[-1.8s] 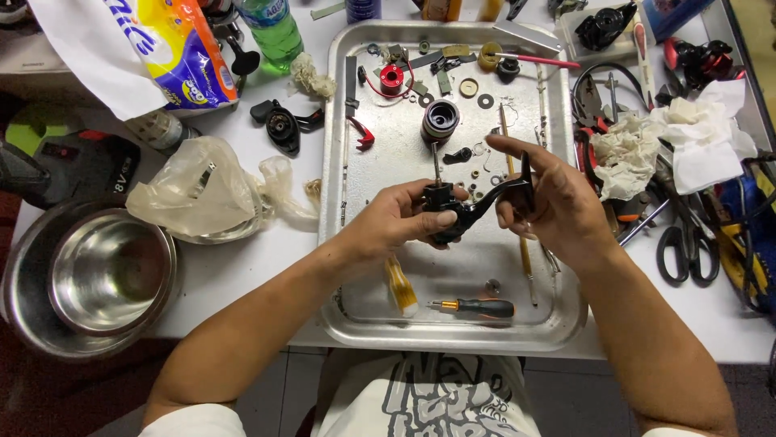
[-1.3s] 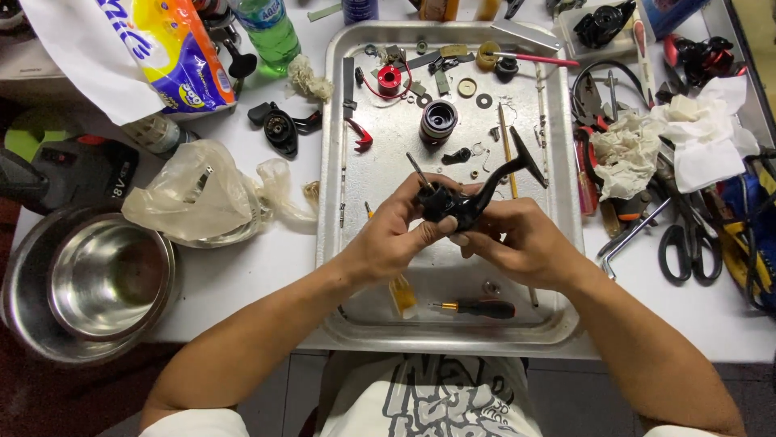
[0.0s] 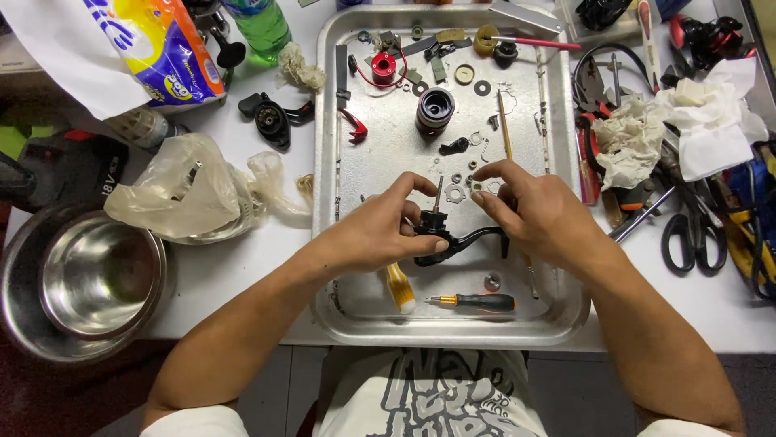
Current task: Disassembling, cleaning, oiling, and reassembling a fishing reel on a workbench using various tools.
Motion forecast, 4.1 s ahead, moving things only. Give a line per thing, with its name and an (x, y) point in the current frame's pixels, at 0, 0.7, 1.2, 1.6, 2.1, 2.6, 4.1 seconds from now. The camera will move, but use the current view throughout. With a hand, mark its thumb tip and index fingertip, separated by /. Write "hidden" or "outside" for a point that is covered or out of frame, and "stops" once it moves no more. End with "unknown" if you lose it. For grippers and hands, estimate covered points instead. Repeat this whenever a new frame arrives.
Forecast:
crumpled stained tissue: (629, 142) (629, 142) (626, 135) (614, 105) (368, 149) (366, 118) hidden
left hand: (442, 250)/(433, 198) (431, 256)/(425, 193) (437, 247)/(426, 194) (444, 216)/(443, 162) (372, 146)/(360, 135) (372, 147)/(361, 103) (347, 121)/(350, 135)
right hand: (483, 200)/(480, 180) (486, 210)/(495, 199) (619, 133)/(649, 121) (627, 106)/(638, 99) (386, 157)/(382, 129) (384, 125)/(397, 101) (623, 83)/(640, 104)

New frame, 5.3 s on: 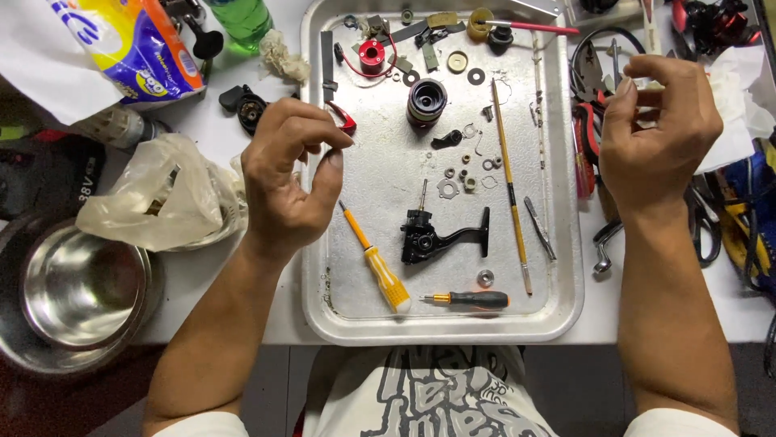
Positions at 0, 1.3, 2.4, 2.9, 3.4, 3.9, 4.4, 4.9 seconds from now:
left hand: (331, 154)/(343, 146) (373, 155)/(371, 147) (374, 158)/(363, 147) (365, 144)/(353, 138) (351, 128)/(343, 126) (293, 126)/(312, 103) (306, 104)/(300, 102) (324, 109)/(321, 115)
right hand: (631, 84)/(630, 66) (572, 107)/(575, 100) (567, 106)/(571, 98) (532, 131)/(533, 120) (539, 127)/(542, 115) (527, 115)/(533, 103) (430, 178)/(428, 143) (352, 198)/(345, 184)

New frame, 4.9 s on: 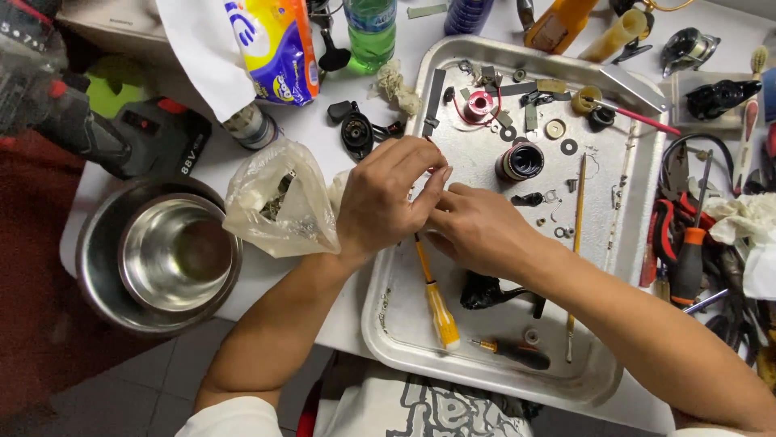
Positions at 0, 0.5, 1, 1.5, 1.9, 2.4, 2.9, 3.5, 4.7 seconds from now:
left hand: (451, 167)/(444, 169) (451, 171)/(447, 173) (465, 189)/(448, 176) (462, 183)/(443, 168) (453, 174)/(439, 167) (447, 174)/(454, 159) (447, 178)/(454, 165) (443, 158)/(437, 159) (432, 149)/(431, 158)
right hand: (430, 234)/(427, 220) (418, 225)/(427, 209) (557, 204)/(566, 186) (590, 192)/(603, 176) (578, 201)/(588, 185) (519, 244)/(517, 212) (515, 298)/(528, 285) (469, 244)/(465, 232) (410, 218)/(411, 221)

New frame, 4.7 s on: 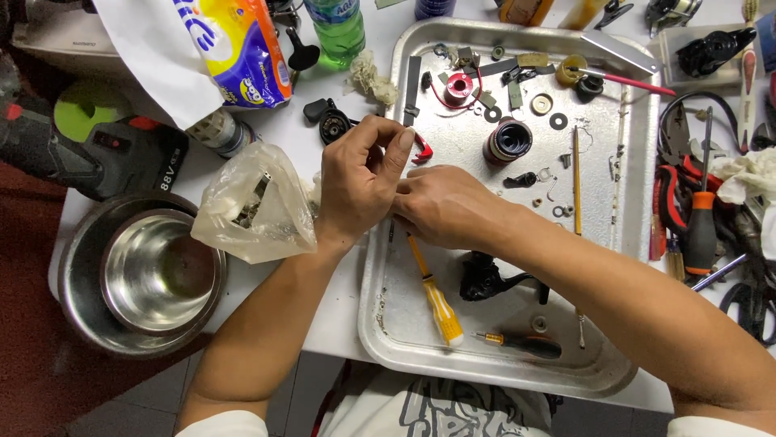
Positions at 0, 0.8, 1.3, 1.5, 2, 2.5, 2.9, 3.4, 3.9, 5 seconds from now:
left hand: (406, 133)/(408, 144) (409, 131)/(411, 146) (404, 131)/(406, 143) (402, 127)/(405, 138) (391, 123)/(396, 133) stops
right hand: (398, 212)/(400, 214) (390, 221)/(396, 225) (412, 203)/(412, 197) (415, 191)/(413, 188) (421, 187)/(411, 184) (421, 192)/(407, 187) (415, 193)/(407, 193) (408, 186)/(406, 187) (424, 175)/(418, 169) (418, 197)/(416, 194)

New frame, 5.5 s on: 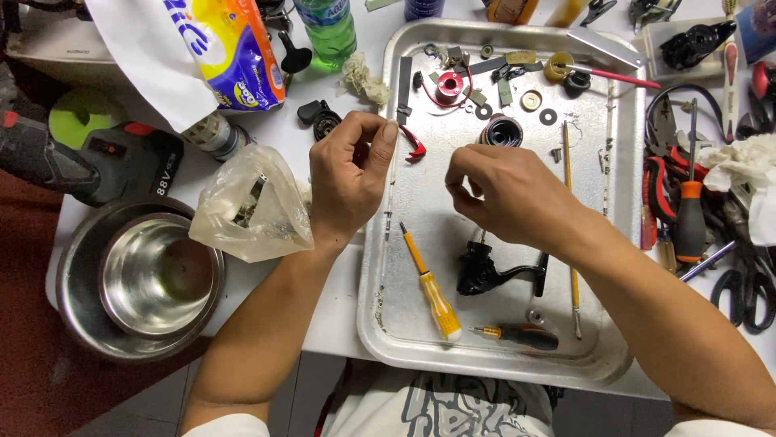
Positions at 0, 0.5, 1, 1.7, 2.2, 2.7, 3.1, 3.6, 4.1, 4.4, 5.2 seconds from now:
black fishing reel body: (483, 272) (483, 272) (483, 272) (483, 272) (483, 272) (483, 272) (483, 272) (483, 272) (480, 268) (483, 257) (491, 223)
tiny metal screw: hidden (531, 215) (516, 241) (508, 247) (512, 244) (508, 248) (507, 251) (539, 246) hidden hidden (565, 218)
left hand: (390, 122)/(394, 138) (423, 155)/(419, 160) (510, 256)/(510, 241) (499, 248)/(510, 245) (503, 243)/(510, 244) (500, 250)/(509, 249) (500, 253)/(508, 251) (487, 249)/(466, 223) (495, 274)/(481, 225) (492, 266)/(480, 206) (491, 237)/(468, 205)
right hand: (456, 192)/(457, 183) (535, 228)/(537, 206) (527, 240)/(527, 213) (514, 249)/(511, 219) (520, 245)/(517, 236) (512, 246)/(505, 244) (512, 252)/(506, 250) (548, 258)/(545, 244) (545, 276)/(536, 264) (542, 263)/(544, 252) (571, 225)/(581, 218)

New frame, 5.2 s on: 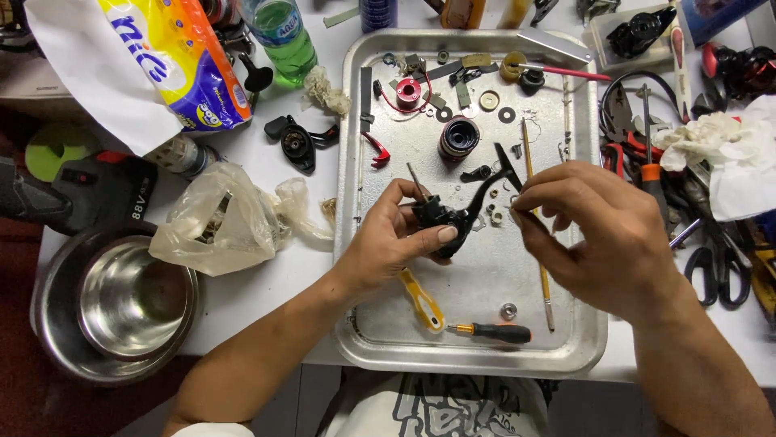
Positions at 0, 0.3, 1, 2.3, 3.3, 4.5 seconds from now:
black fishing reel body: (451, 220) (427, 205) (435, 206) (432, 210) (357, 163) (384, 168)
yellow screwdriver: (422, 300) (422, 300) (422, 300) (422, 300) (407, 294) (479, 243)
tiny metal screw: (508, 208) (462, 217) (460, 218) (457, 218) hidden hidden
left hand: (448, 233)/(428, 204) (435, 225)/(423, 171) (443, 235)/(436, 189) (437, 234)/(437, 188) (373, 168)/(365, 131) (388, 180)/(381, 140)
right hand: (515, 214)/(521, 206) (467, 219)/(475, 214) (462, 219)/(471, 217) (459, 222)/(468, 212) (391, 285)/(425, 271) (459, 248)/(461, 244)

